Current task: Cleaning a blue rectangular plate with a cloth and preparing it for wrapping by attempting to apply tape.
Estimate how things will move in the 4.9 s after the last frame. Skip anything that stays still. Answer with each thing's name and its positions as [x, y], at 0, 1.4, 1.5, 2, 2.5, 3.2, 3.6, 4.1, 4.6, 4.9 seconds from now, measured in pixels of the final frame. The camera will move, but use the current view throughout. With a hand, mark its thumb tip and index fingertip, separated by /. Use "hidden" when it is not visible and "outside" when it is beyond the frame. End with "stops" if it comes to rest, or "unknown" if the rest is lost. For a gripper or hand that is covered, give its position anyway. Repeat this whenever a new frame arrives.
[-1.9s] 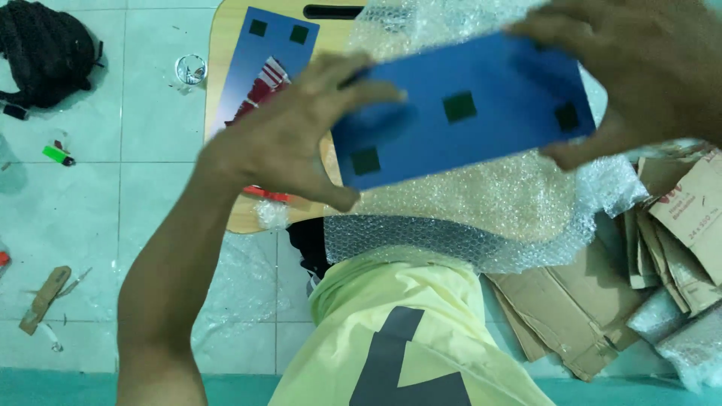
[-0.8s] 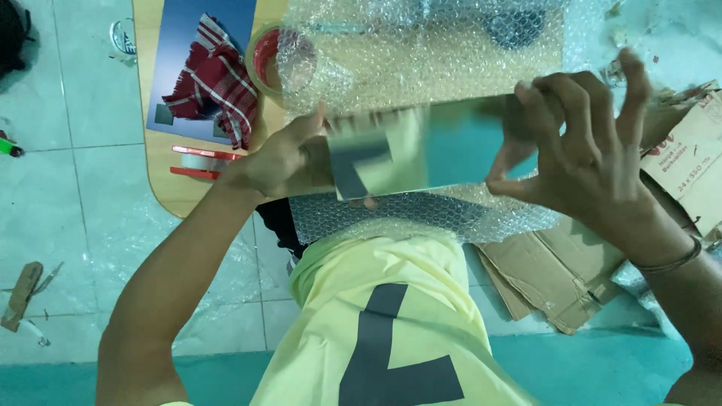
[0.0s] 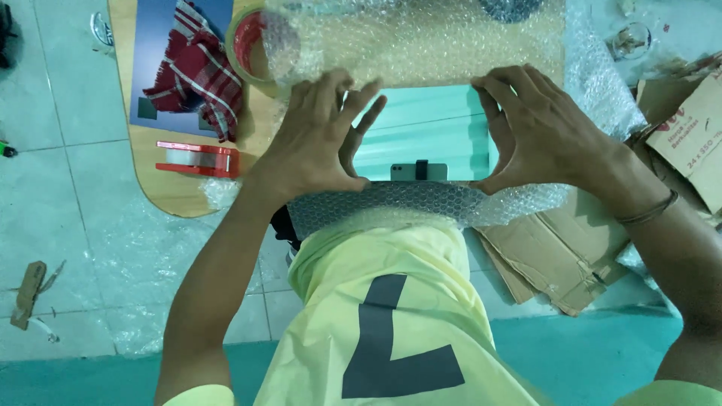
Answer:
red and white plaid cloth: [195, 71] [195, 71] [195, 71] [195, 71] [148, 51] [418, 122] [467, 135] [473, 131] [483, 138] [441, 122]
left hand: [359, 183]/[379, 81] [357, 190]/[374, 100] [359, 190]/[374, 102] [321, 143]/[293, 87] [168, 66]/[142, 22] [436, 156]/[451, 138] [478, 169]/[501, 156] [491, 166]/[513, 153] [493, 171]/[520, 162] [437, 139]/[472, 137]
right hand: [479, 188]/[479, 76] [484, 192]/[468, 79] [481, 189]/[466, 81] [498, 186]/[485, 82] [523, 165]/[559, 118] [511, 164]/[555, 125] [509, 168]/[548, 128] [519, 165]/[555, 138] stops

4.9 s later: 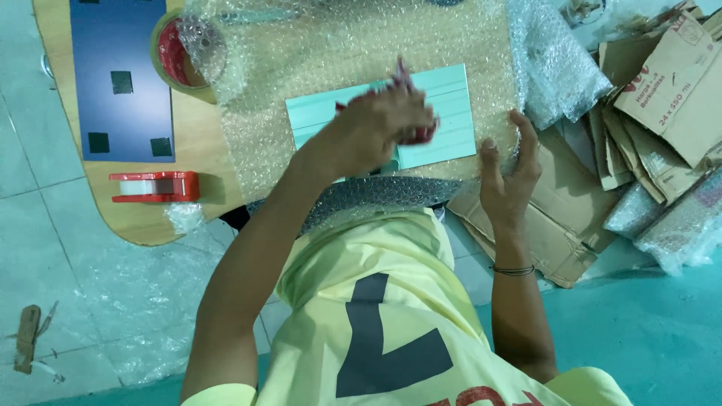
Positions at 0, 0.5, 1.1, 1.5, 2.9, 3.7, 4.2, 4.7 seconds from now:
red and white plaid cloth: [399, 107] [414, 117] [398, 110] [424, 117] [361, 134] [298, 110] [312, 140] [312, 147]
left hand: [397, 126]/[432, 119] [421, 141]/[446, 132] [414, 137]/[436, 120] [434, 149]/[461, 130] [377, 159]/[398, 142] [313, 132]/[331, 102] [319, 162]/[343, 135] [331, 178]/[349, 149]

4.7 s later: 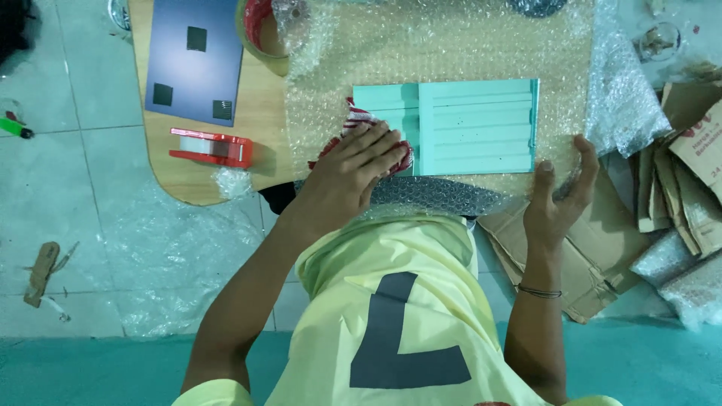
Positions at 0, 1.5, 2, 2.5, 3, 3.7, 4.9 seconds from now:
red and white plaid cloth: [367, 138] [402, 98] [419, 109] [433, 128] [463, 145] [481, 114] [512, 99]
left hand: [382, 172]/[405, 146] [405, 132]/[439, 96] [424, 129]/[453, 104] [437, 150]/[462, 136] [465, 171]/[494, 155] [491, 137]/[516, 116] [518, 120]/[544, 100]

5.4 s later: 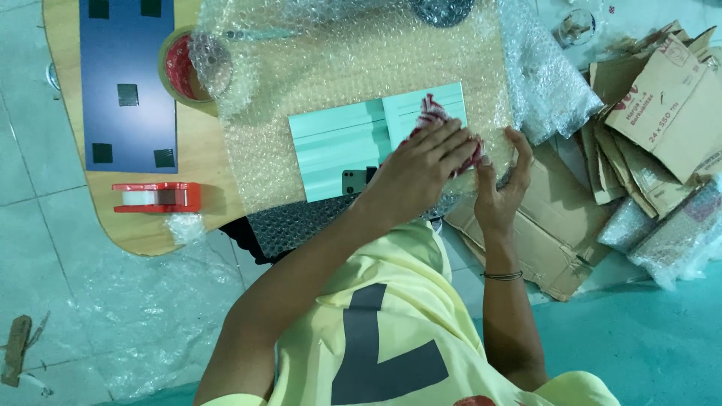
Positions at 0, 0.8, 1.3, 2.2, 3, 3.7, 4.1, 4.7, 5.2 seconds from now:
red and white plaid cloth: [442, 135] [420, 97] [379, 106] [352, 155] [324, 139] [303, 132] [317, 169] [319, 155] [335, 142]
left hand: [450, 161]/[476, 139] [434, 118]/[456, 93] [386, 128]/[416, 106] [370, 179]/[391, 152] [339, 158]/[353, 132] [325, 149]/[335, 120] [337, 196]/[350, 166] [336, 178]/[350, 149] [357, 165]/[370, 138]

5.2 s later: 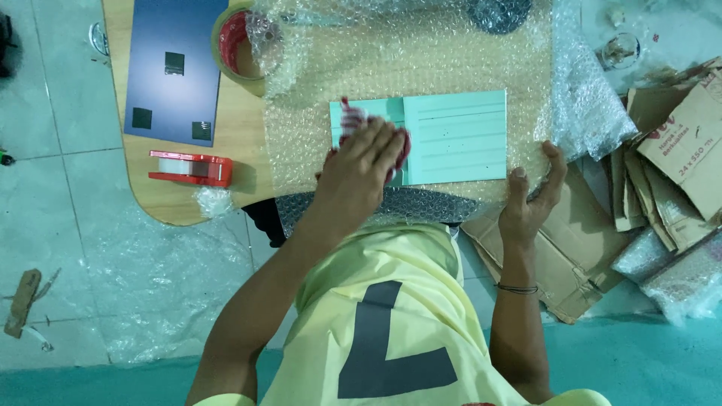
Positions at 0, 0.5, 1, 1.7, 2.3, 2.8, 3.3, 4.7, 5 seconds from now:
red and white plaid cloth: [368, 138] [387, 119] [394, 115] [413, 126] [426, 135] [437, 107] [459, 101] [448, 157] [430, 111]
left hand: [387, 162]/[402, 137] [407, 132]/[421, 110] [420, 115]/[420, 105] [435, 127]/[441, 118] [446, 140]/[451, 132] [461, 111]/[465, 101] [482, 102]/[493, 88] [458, 161]/[468, 155] [444, 115]/[455, 101]

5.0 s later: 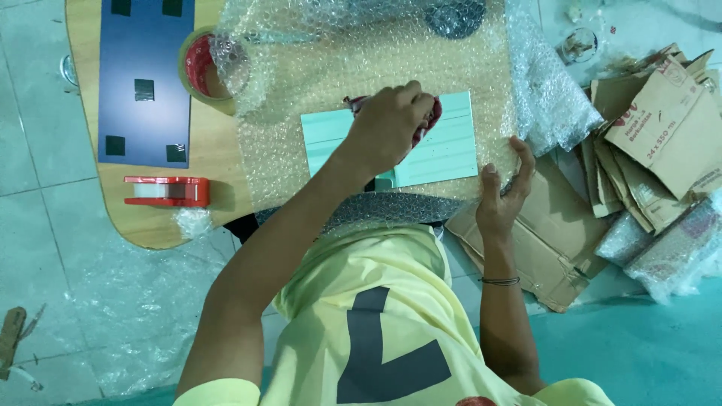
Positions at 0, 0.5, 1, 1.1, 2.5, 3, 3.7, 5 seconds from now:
red and white plaid cloth: [404, 115] [384, 120] [378, 148] [369, 116] [335, 126] [306, 129] [296, 134] [326, 117]
left hand: [418, 117]/[427, 104] [387, 124]/[404, 113] [379, 156]/[397, 150] [372, 124]/[394, 114] [350, 133]/[352, 125] [316, 138]/[319, 123] [307, 148]/[308, 133] [341, 117]/[347, 114]

